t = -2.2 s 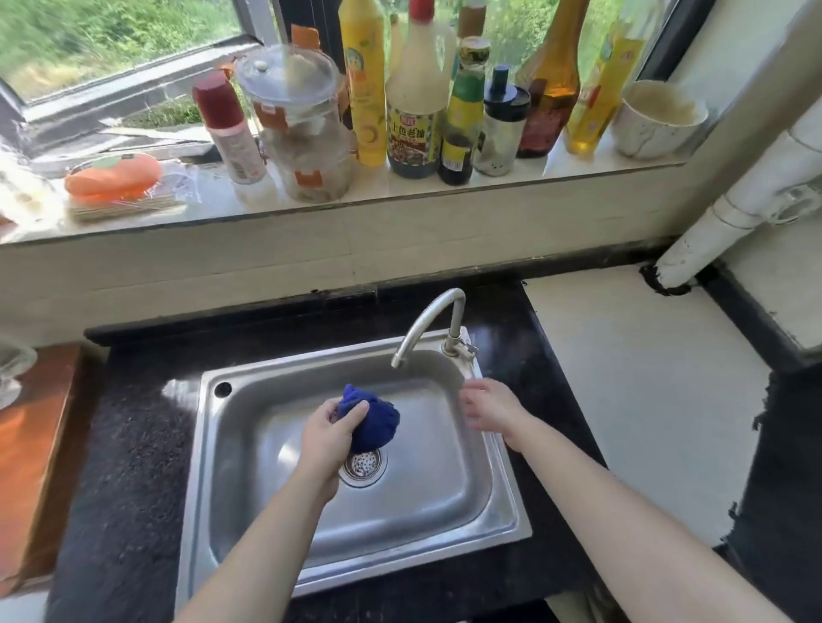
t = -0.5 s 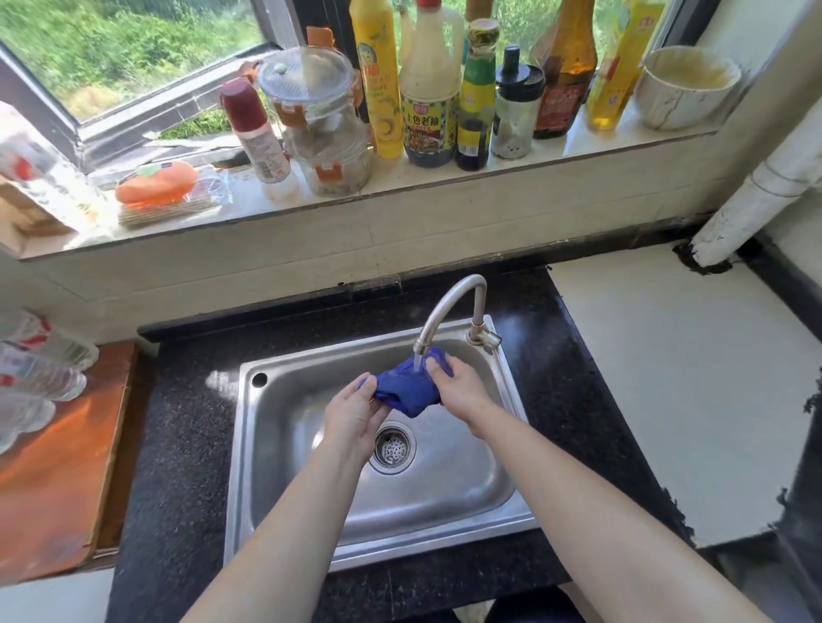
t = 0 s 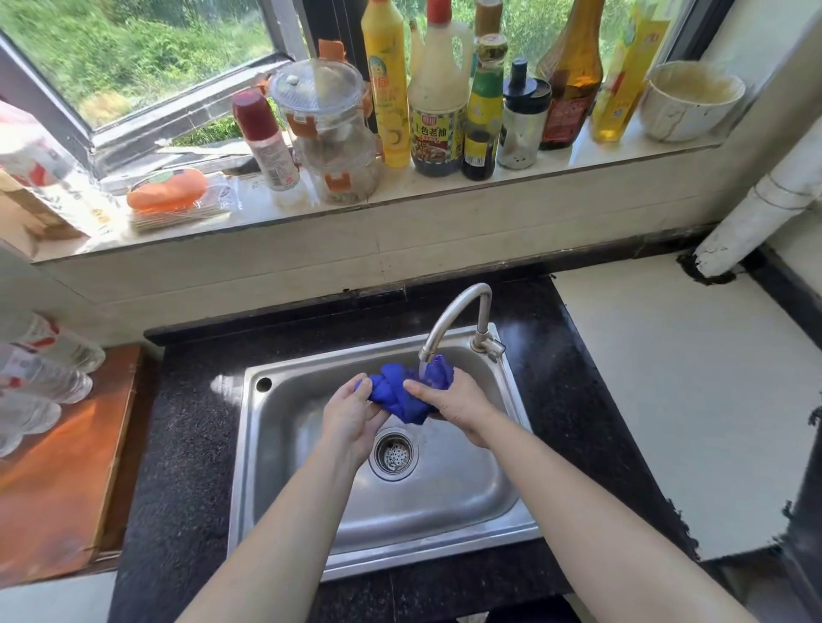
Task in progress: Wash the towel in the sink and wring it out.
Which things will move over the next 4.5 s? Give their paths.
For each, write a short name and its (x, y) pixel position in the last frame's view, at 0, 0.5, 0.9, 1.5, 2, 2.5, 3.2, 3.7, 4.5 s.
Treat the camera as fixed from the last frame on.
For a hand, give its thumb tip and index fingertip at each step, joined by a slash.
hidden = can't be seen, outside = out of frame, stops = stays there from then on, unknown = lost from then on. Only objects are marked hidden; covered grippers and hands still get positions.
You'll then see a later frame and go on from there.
blue towel: (407, 392) (398, 392) (406, 402) (407, 404) (407, 393) (410, 401) (413, 394) (404, 397) (404, 412)
left hand: (372, 386)/(367, 376) (377, 407)/(377, 385) (383, 396)/(397, 370) (385, 387)/(390, 379) (386, 367)/(395, 365) (393, 359)/(397, 390) (397, 377)/(391, 366) (393, 392)/(392, 368) (379, 371)/(370, 346)
right hand: (406, 383)/(413, 379) (433, 369)/(420, 378) (419, 391)/(430, 392) (416, 387)/(448, 385) (435, 369)/(417, 377) (410, 362)/(407, 385) (442, 364)/(433, 383) (442, 421)/(437, 382) (448, 420)/(440, 422)

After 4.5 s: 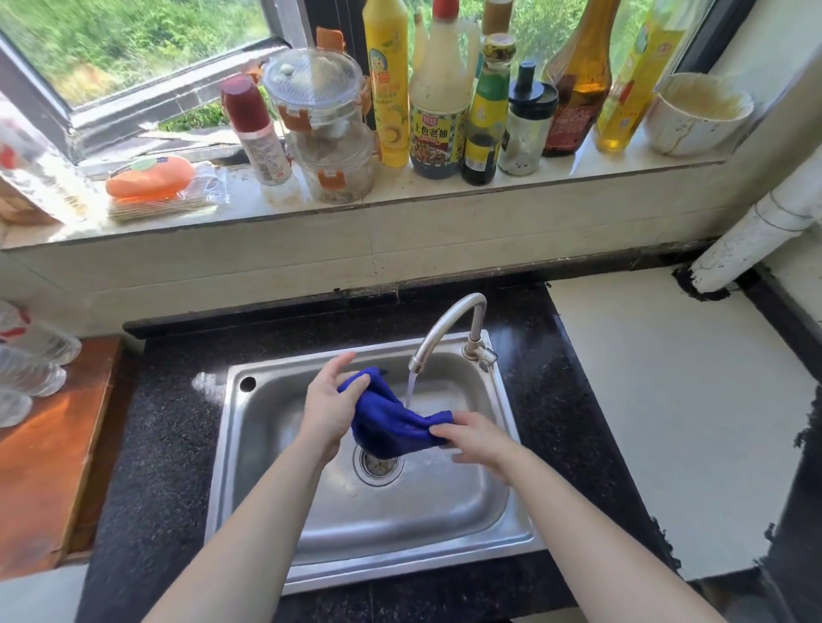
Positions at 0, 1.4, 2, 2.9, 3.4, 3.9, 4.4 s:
blue towel: (389, 421) (423, 408) (406, 417) (411, 409) (393, 411) (400, 399) (398, 404)
left hand: (365, 379)/(357, 351) (370, 387)/(368, 393) (368, 385)/(368, 386) (387, 430)/(370, 383) (377, 416)/(387, 403) (386, 380)/(386, 381) (380, 403)/(378, 387)
right hand: (434, 430)/(426, 431) (472, 370)/(466, 370) (443, 394)/(436, 393) (425, 395)/(416, 389) (446, 418)/(469, 388) (393, 435)/(402, 400) (421, 402)/(420, 385)

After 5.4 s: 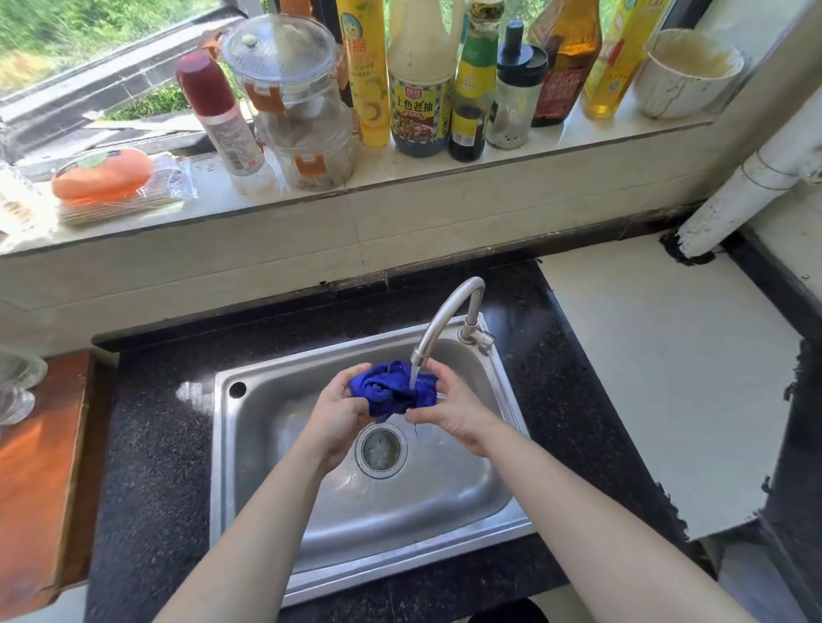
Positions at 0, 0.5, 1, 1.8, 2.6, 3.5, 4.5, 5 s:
blue towel: (392, 388) (403, 383) (394, 391) (400, 391) (398, 397) (399, 386) (408, 402) (407, 403)
left hand: (372, 419)/(375, 375) (386, 385)/(384, 379) (377, 401)/(379, 380) (383, 411)/(376, 390) (377, 415)/(387, 394) (391, 394)/(397, 390) (400, 389)/(409, 393) (393, 421)/(392, 379)
right hand: (404, 424)/(417, 364) (415, 401)/(414, 379) (398, 401)/(406, 380) (415, 402)/(433, 360) (423, 406)/(413, 389) (422, 385)/(419, 373) (429, 409)/(411, 386) (422, 416)/(428, 381)

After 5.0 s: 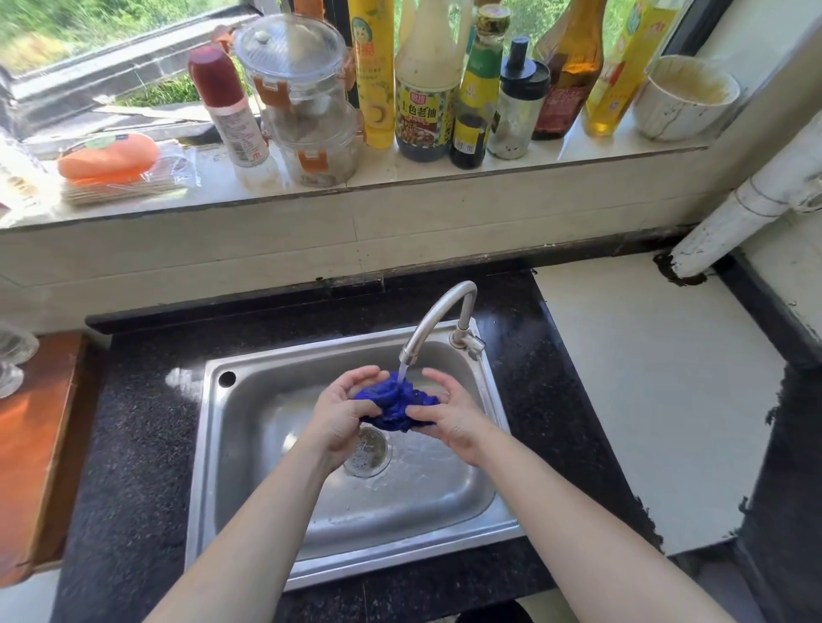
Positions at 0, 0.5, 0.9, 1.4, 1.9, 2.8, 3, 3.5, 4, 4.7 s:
blue towel: (393, 402) (388, 403) (393, 392) (387, 413) (390, 414) (357, 414) (373, 408) (354, 450) (377, 455) (412, 463)
metal faucet handle: (473, 344) (473, 344) (473, 344) (471, 340) (467, 338) hidden hidden (471, 363) stops
left hand: (377, 419)/(379, 377) (375, 410)/(381, 394) (378, 406)/(380, 381) (377, 427)/(374, 402) (383, 429)/(375, 407) (339, 439)/(335, 412) (349, 413)/(347, 404) (350, 401)/(366, 419) (352, 413)/(349, 414) (375, 432)/(394, 421)
right hand: (407, 415)/(415, 382) (412, 415)/(417, 365) (437, 414)/(407, 381) (456, 373)/(469, 340) (474, 337)/(493, 318) (398, 391)/(399, 392) (412, 395)/(413, 374) (396, 421)/(380, 417) (451, 399)/(433, 395) (421, 391)/(412, 382)

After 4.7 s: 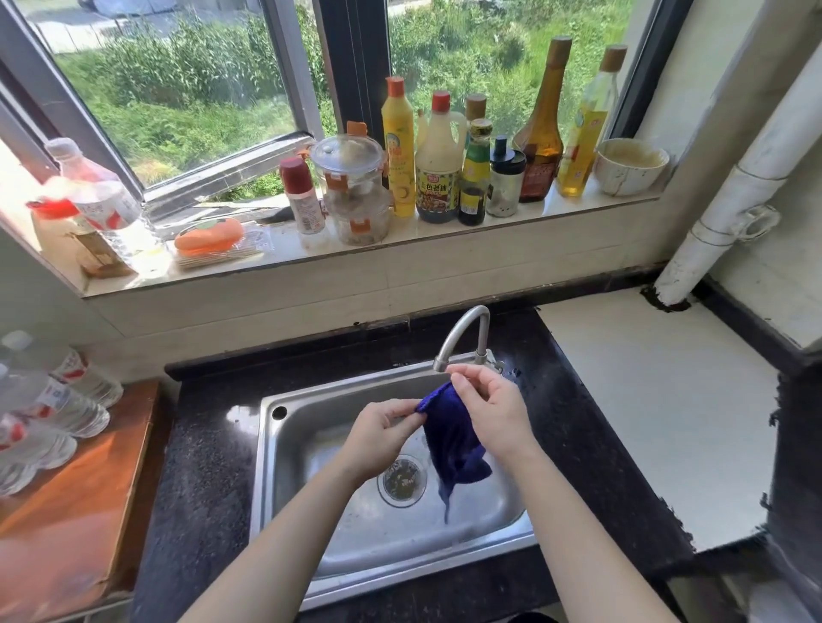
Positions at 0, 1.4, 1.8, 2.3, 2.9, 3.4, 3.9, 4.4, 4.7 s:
blue towel: (452, 437) (418, 417) (396, 424) (409, 423) (421, 459) (436, 432) (423, 436) (435, 431) (428, 407)
left hand: (420, 416)/(434, 407) (393, 413)/(409, 412) (409, 374)/(417, 376) (405, 398)/(398, 395) (390, 408)/(380, 388) (368, 404)/(365, 391) (421, 397)/(419, 394) (407, 393)/(409, 373) (442, 433)/(417, 372)
right hand: (455, 376)/(447, 371) (438, 377)/(430, 369) (434, 395)/(436, 363) (450, 420)/(440, 422) (479, 443)/(486, 458) (480, 402)/(474, 392) (443, 417)/(438, 391) (434, 392)/(426, 386) (445, 366)/(432, 365)

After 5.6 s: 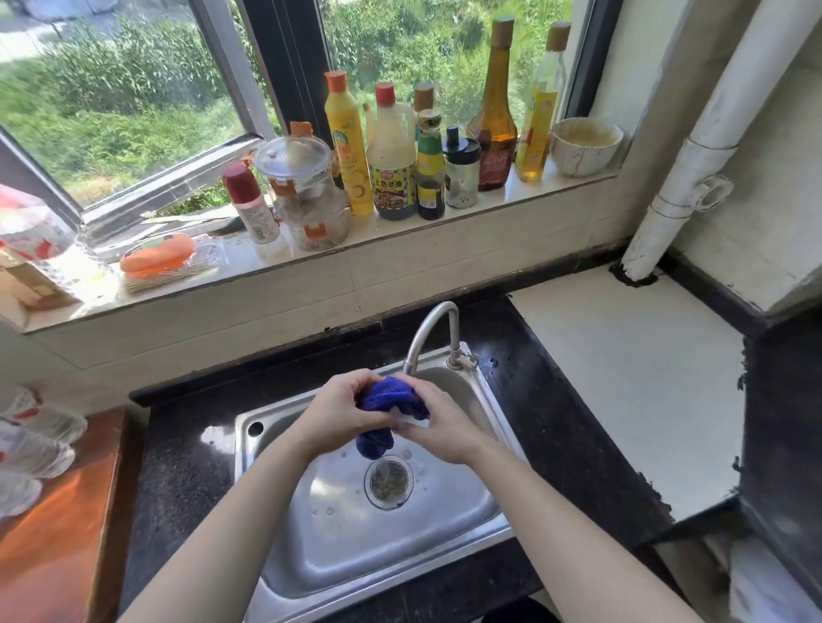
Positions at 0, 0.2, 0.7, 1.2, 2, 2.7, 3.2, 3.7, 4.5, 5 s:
blue towel: (388, 407) (385, 408) (399, 404) (394, 429) (376, 428) (378, 419) (379, 432) (370, 429) (383, 446) (384, 440)
left hand: (398, 422)/(392, 394) (378, 413)/(361, 369) (396, 392)/(378, 360) (366, 439)/(359, 404) (378, 428)/(380, 417) (378, 420)/(374, 409) (370, 411)/(385, 427) (364, 417)/(362, 427) (384, 452)/(385, 443) (374, 438)/(367, 436)
right hand: (390, 425)/(390, 384) (431, 415)/(418, 399) (382, 460)/(405, 382) (429, 435)/(421, 415) (412, 418)/(408, 414) (409, 411)/(419, 414) (405, 420)/(392, 386) (397, 421)/(398, 386) (394, 396)/(394, 412) (393, 394)/(399, 398)

